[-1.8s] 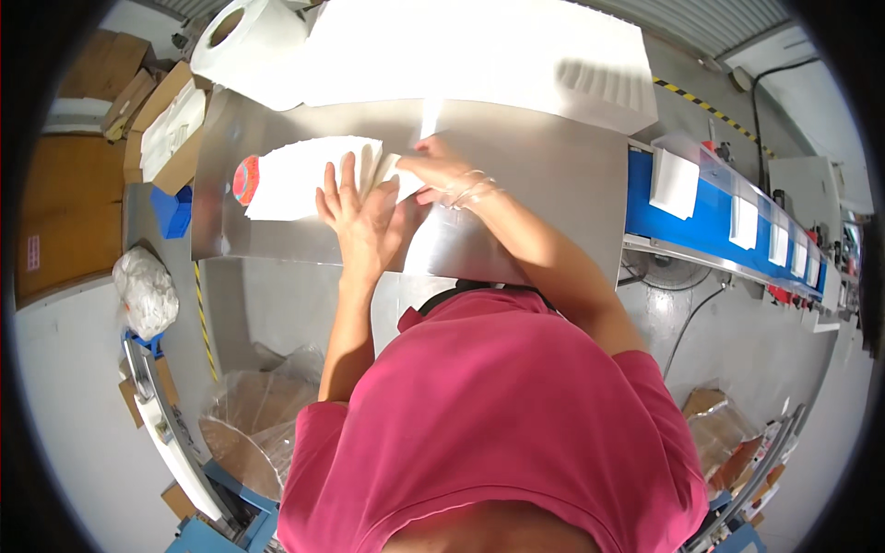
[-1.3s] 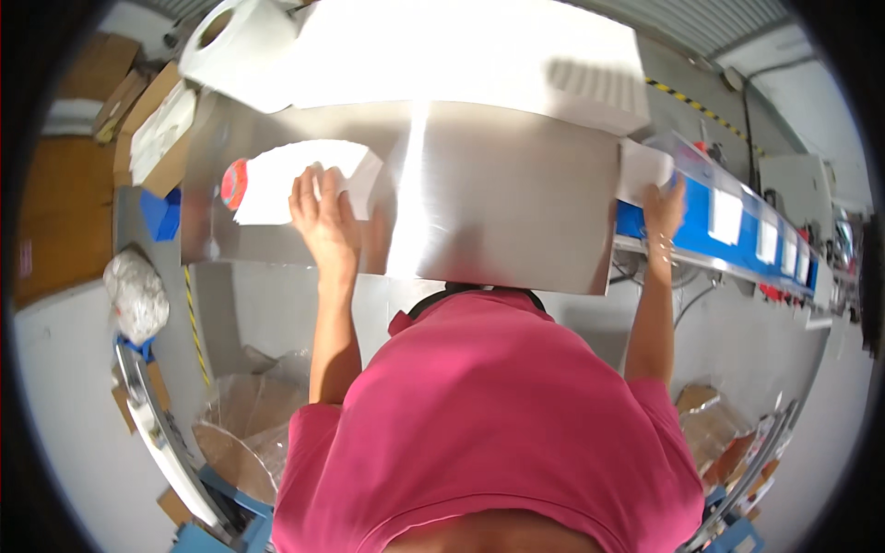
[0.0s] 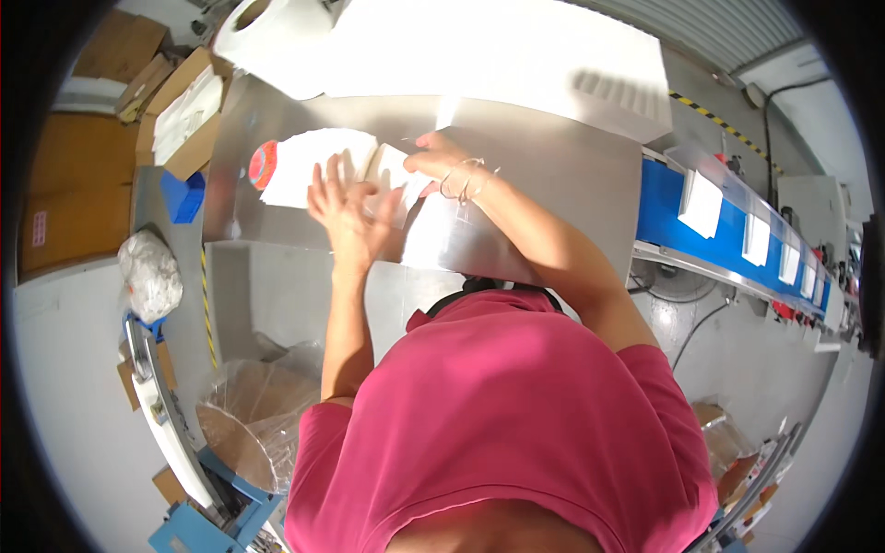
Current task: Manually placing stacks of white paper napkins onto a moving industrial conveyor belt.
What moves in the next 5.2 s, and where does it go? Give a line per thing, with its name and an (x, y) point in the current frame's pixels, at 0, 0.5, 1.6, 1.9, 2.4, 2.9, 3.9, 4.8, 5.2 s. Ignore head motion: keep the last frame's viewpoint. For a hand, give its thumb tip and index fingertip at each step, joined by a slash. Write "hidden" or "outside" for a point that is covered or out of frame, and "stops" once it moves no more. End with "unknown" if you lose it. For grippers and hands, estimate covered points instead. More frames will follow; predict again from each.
small white napkin stack: (398, 177) (640, 164) (687, 200) (687, 200) (687, 200) (687, 200) (687, 200) hidden hidden
small white napkin stack: hidden (345, 173) (600, 169) (600, 169) (600, 169) (600, 169) (600, 169) (600, 169) hidden
small white napkin stack: hidden hidden (338, 168) (346, 164) (542, 168) (697, 201) stops
small white napkin stack: hidden hidden hidden hidden hidden (546, 183) (688, 198) (746, 224) (746, 224)
small white napkin stack: hidden hidden hidden hidden hidden hidden (538, 178) (638, 183) (722, 217)
small white napkin stack: hidden hidden hidden hidden hidden hidden (495, 166) (486, 169) (552, 167)
left hand: (381, 195)/(371, 183) (332, 191)/(328, 168) (331, 195)/(331, 177) (336, 187)/(314, 177) (291, 189)/(264, 173) (515, 206)/(514, 168) (504, 200)/(512, 174) (490, 187)/(469, 160) (539, 194)/(556, 163)
right hand: (400, 164)/(417, 145) (655, 178)/(685, 166) (429, 135)/(447, 141) (366, 160)/(370, 156) (563, 181)/(570, 163) (628, 190)/(628, 181) (669, 197)/(679, 184) (655, 198)/(662, 188) (664, 194)/(653, 203)

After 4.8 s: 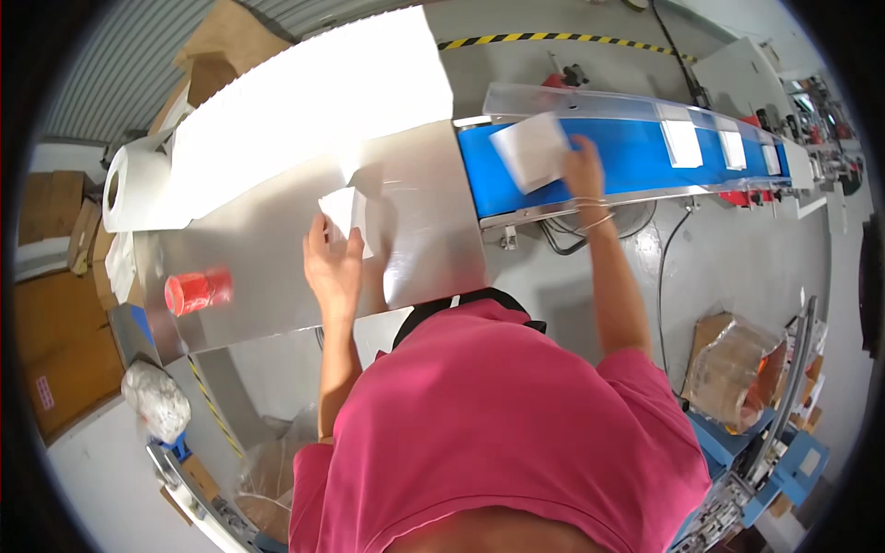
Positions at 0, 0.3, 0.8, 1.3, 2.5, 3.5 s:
small white napkin stack: (531, 149) (645, 147) (645, 147) hidden hidden hidden
small white napkin stack: (343, 216) (406, 184) (619, 134) hidden hidden hidden
left hand: (352, 233)/(324, 214) (404, 217)/(407, 179) (488, 224)/(504, 185) (317, 356)/(300, 348) (185, 486)/(185, 502) (232, 546)/(233, 547)
right hand: (561, 155)/(566, 141) (563, 149)/(557, 163) (628, 149)/(637, 137) (297, 254)/(280, 223) (192, 465)/(181, 470) (182, 496)/(185, 486)

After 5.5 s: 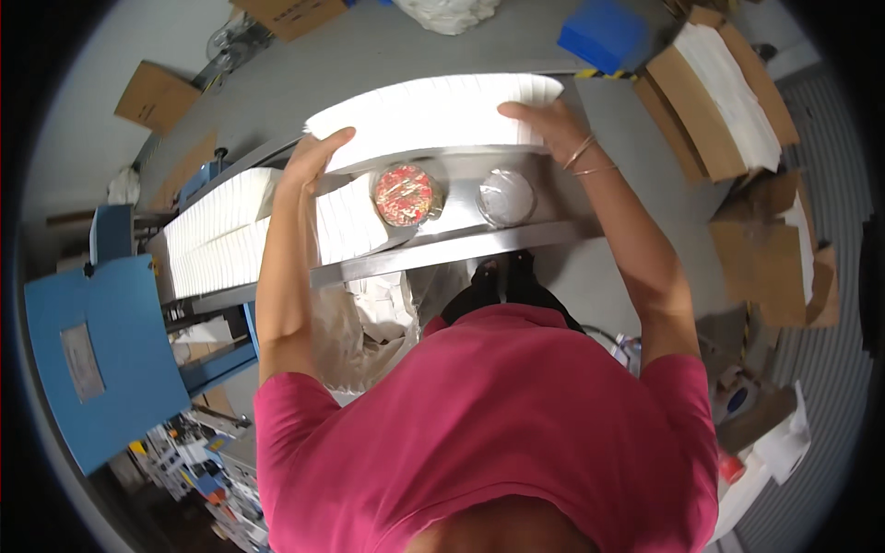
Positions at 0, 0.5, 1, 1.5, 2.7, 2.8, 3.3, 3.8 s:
long row of white napkins: (436, 119) (647, 155) (717, 483) (682, 521) (696, 532) stops
small white napkin stack: hidden hidden hidden hidden outside outside (669, 552) outside
left hand: (350, 129)/(333, 153) (510, 71)/(501, 46) (742, 442)/(754, 420) (703, 505)/(711, 483) (674, 541)/(686, 539) (671, 542)/(681, 539) (673, 533)/(684, 534) (665, 539)/(674, 539)
right hand: (501, 111)/(505, 109) (700, 231)/(723, 202) (691, 520)/(697, 517) outside/(661, 548) (685, 533)/(681, 524) (685, 533)/(683, 523) (662, 544)/(662, 537) (674, 531)/(675, 523)

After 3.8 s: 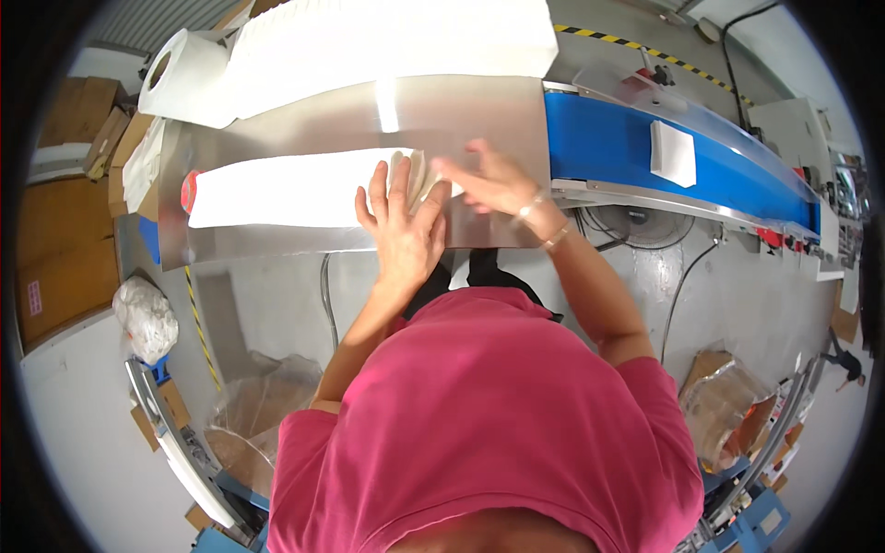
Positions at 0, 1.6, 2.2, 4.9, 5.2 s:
long row of white napkins: (311, 191) (287, 187) (278, 192) (263, 193) (257, 191)
small white napkin stack: (434, 187) (787, 200) (787, 200) hidden hidden
small white napkin stack: hidden (546, 133) (690, 151) hidden hidden
small white napkin stack: hidden (391, 192) (440, 177) hidden hidden
small white napkin stack: hidden hidden hidden (568, 119) (697, 151)
small white napkin stack: hidden hidden hidden (346, 193) (365, 187)
left hand: (436, 211)/(436, 186) (363, 202)/(353, 175) (387, 208)/(376, 191) (321, 205)/(312, 177) (345, 211)/(346, 193)
right hand: (463, 167)/(483, 149) (563, 148)/(578, 137) (461, 163)/(471, 141) (580, 127)/(596, 114) (420, 154)/(439, 134)

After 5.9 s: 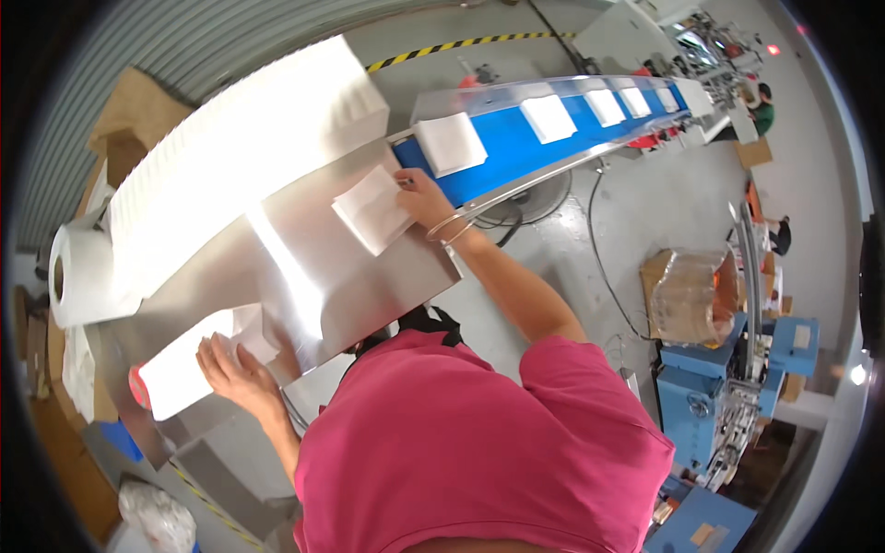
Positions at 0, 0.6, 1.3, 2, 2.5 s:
red cylindrical can: (140, 386) (140, 386) (135, 380) (182, 341) (184, 332)
long row of white napkins: (196, 359) (192, 351) (213, 336) (253, 295) (265, 274)
small white napkin stack: (373, 209) (288, 295) (284, 287) (342, 232) (365, 212)
left hand: (235, 348)/(214, 333) (239, 332)/(209, 318) (171, 364)/(141, 373) (177, 334)/(172, 334) (184, 333)/(178, 331)
right hand: (398, 197)/(395, 175) (288, 268)/(268, 257) (274, 264)/(250, 247) (325, 278)/(318, 227) (351, 254)/(345, 214)

